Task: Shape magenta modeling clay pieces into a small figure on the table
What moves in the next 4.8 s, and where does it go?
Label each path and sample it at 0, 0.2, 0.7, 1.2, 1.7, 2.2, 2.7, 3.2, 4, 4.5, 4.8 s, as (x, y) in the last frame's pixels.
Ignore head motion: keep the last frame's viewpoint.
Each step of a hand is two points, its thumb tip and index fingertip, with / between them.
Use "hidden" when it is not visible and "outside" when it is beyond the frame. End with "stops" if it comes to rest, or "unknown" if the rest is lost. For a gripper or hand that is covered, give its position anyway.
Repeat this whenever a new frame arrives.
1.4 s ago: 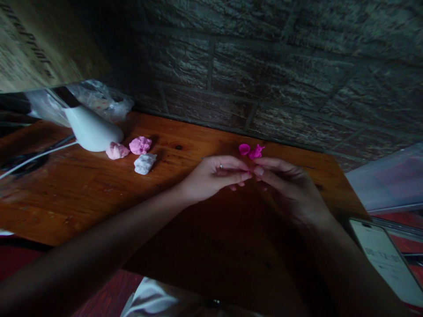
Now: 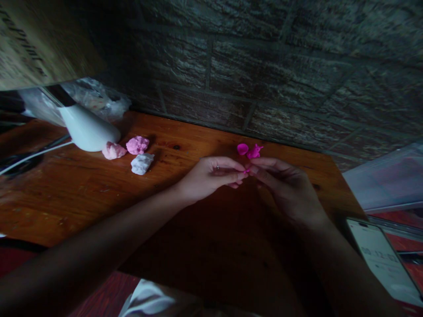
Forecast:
small magenta clay strip: (248, 171) (248, 171) (246, 170) (251, 169) (248, 167) (237, 169) (243, 175) (241, 176) (245, 174) (242, 174) (242, 176)
left hand: (251, 179)/(248, 174) (250, 180)/(247, 172) (251, 178)/(245, 171) (249, 180)/(248, 173) (245, 175)/(244, 177) (238, 168)/(244, 162) (245, 177)/(246, 173) (247, 175)/(244, 175) (247, 178)/(244, 180) (246, 181)/(246, 179) (247, 184)/(245, 181)
right hand: (249, 169)/(250, 163) (249, 168)/(251, 162) (248, 169)/(249, 163) (254, 164)/(257, 158) (253, 170)/(253, 162) (255, 168)/(253, 162) (254, 169)/(253, 162) (251, 171)/(252, 164) (248, 171)/(245, 168) (246, 173)/(245, 167) (246, 174)/(244, 173)

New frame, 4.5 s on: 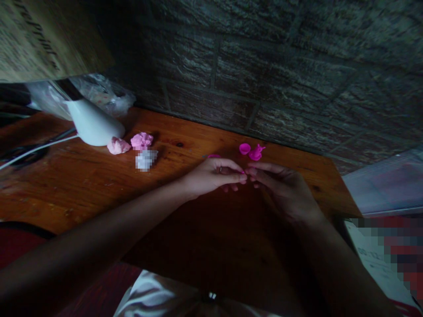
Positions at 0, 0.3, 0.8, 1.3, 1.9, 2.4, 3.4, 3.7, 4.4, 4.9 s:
small magenta clay strip: (245, 173) (245, 174) (243, 175) (243, 174) (239, 190) (237, 197) stops
left hand: (248, 179)/(248, 178) (249, 182)/(247, 180) (249, 183)/(246, 180) (249, 182)/(246, 178) (240, 194)/(240, 197) (251, 173)/(252, 178) (249, 174)/(248, 178) (248, 172)/(248, 180) (252, 175)/(249, 176) (241, 165)/(242, 167)
right hand: (249, 171)/(248, 166) (249, 172)/(247, 171) (249, 171)/(249, 164) (252, 167)/(251, 164) (250, 171)/(250, 165) (248, 170)/(246, 166) (247, 176)/(245, 170) (248, 174)/(245, 170) (245, 176)/(240, 168) (238, 198)/(235, 196)

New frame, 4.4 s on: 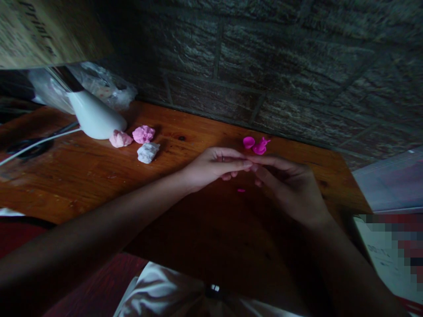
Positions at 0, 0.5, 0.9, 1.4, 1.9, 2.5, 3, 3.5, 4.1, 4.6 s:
small magenta clay strip: (241, 190) (239, 189) (244, 178) (243, 182) (246, 179) (240, 182) (240, 188) stops
left hand: (257, 167)/(253, 169) (245, 157)/(245, 160) (243, 156)/(244, 157) (243, 154)/(243, 156) (252, 155)/(244, 168) (251, 153)/(240, 164) (252, 152)/(249, 159) (256, 159)/(244, 168) (255, 147)/(250, 173) (245, 139)/(245, 162)
right hand: (249, 169)/(244, 160) (241, 192)/(238, 191) (243, 182)/(234, 178) (237, 190)/(233, 174) (238, 187)/(237, 181) (240, 187)/(233, 181) (238, 187)/(235, 192) (252, 168)/(248, 160) (248, 169)/(237, 163) (252, 164)/(250, 160)

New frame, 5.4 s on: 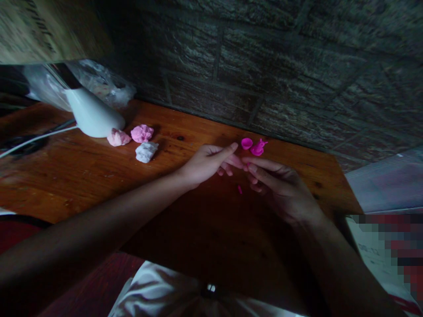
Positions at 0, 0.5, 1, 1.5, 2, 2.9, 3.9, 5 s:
small magenta clay strip: (240, 189) (240, 189) (240, 189) (240, 189) (239, 192) (252, 166) stops
left hand: (240, 143)/(244, 166) (240, 144)/(242, 166) (243, 157)/(244, 171) (245, 183)/(250, 184) (238, 192)/(241, 198) (249, 171)/(250, 168) (249, 170)/(249, 168) (250, 168)/(250, 167)

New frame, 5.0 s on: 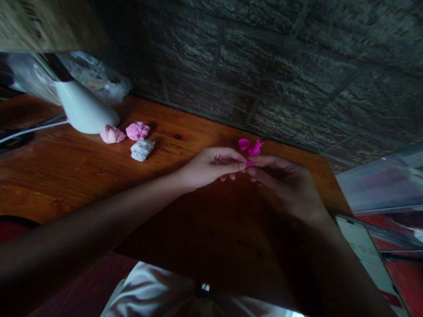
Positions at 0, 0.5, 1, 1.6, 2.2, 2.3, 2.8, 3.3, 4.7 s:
small magenta clay strip: (249, 165) (249, 165) (249, 165) (250, 164) (250, 165) (250, 165) (248, 163) (236, 182) (236, 182)
left hand: (247, 168)/(247, 167) (247, 168)/(247, 168) (249, 170)/(247, 168) (251, 171)/(249, 166) (251, 172)/(250, 167) (251, 173)/(250, 168) (245, 169)/(248, 171) (235, 173)/(235, 168) (244, 177)/(251, 168)
right hand: (247, 171)/(247, 162) (246, 171)/(245, 164) (246, 172)/(244, 165) (246, 172)/(243, 163) (248, 169)/(245, 166) (248, 168)/(245, 166) (251, 166)/(248, 159) (255, 160)/(253, 161) (249, 169)/(248, 166)

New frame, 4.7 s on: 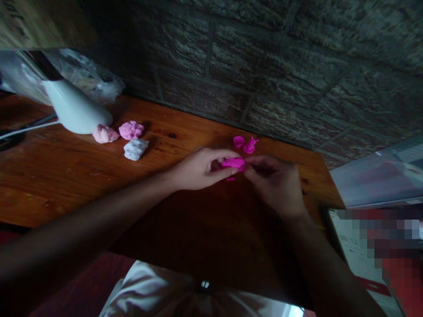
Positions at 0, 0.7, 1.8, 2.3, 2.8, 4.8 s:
large magenta clay lump: (233, 164) (233, 158) (205, 143) (198, 143) (191, 142) (197, 140)
left hand: (237, 173)/(244, 165) (236, 166)/(242, 161) (211, 147)/(212, 143) (202, 147)/(199, 142) (228, 159)/(232, 152) (199, 144)/(203, 146)
right hand: (242, 166)/(241, 163) (241, 164)/(241, 156) (243, 162)/(242, 156) (245, 159)/(242, 160) (244, 162)/(244, 154) (249, 157)/(249, 159)

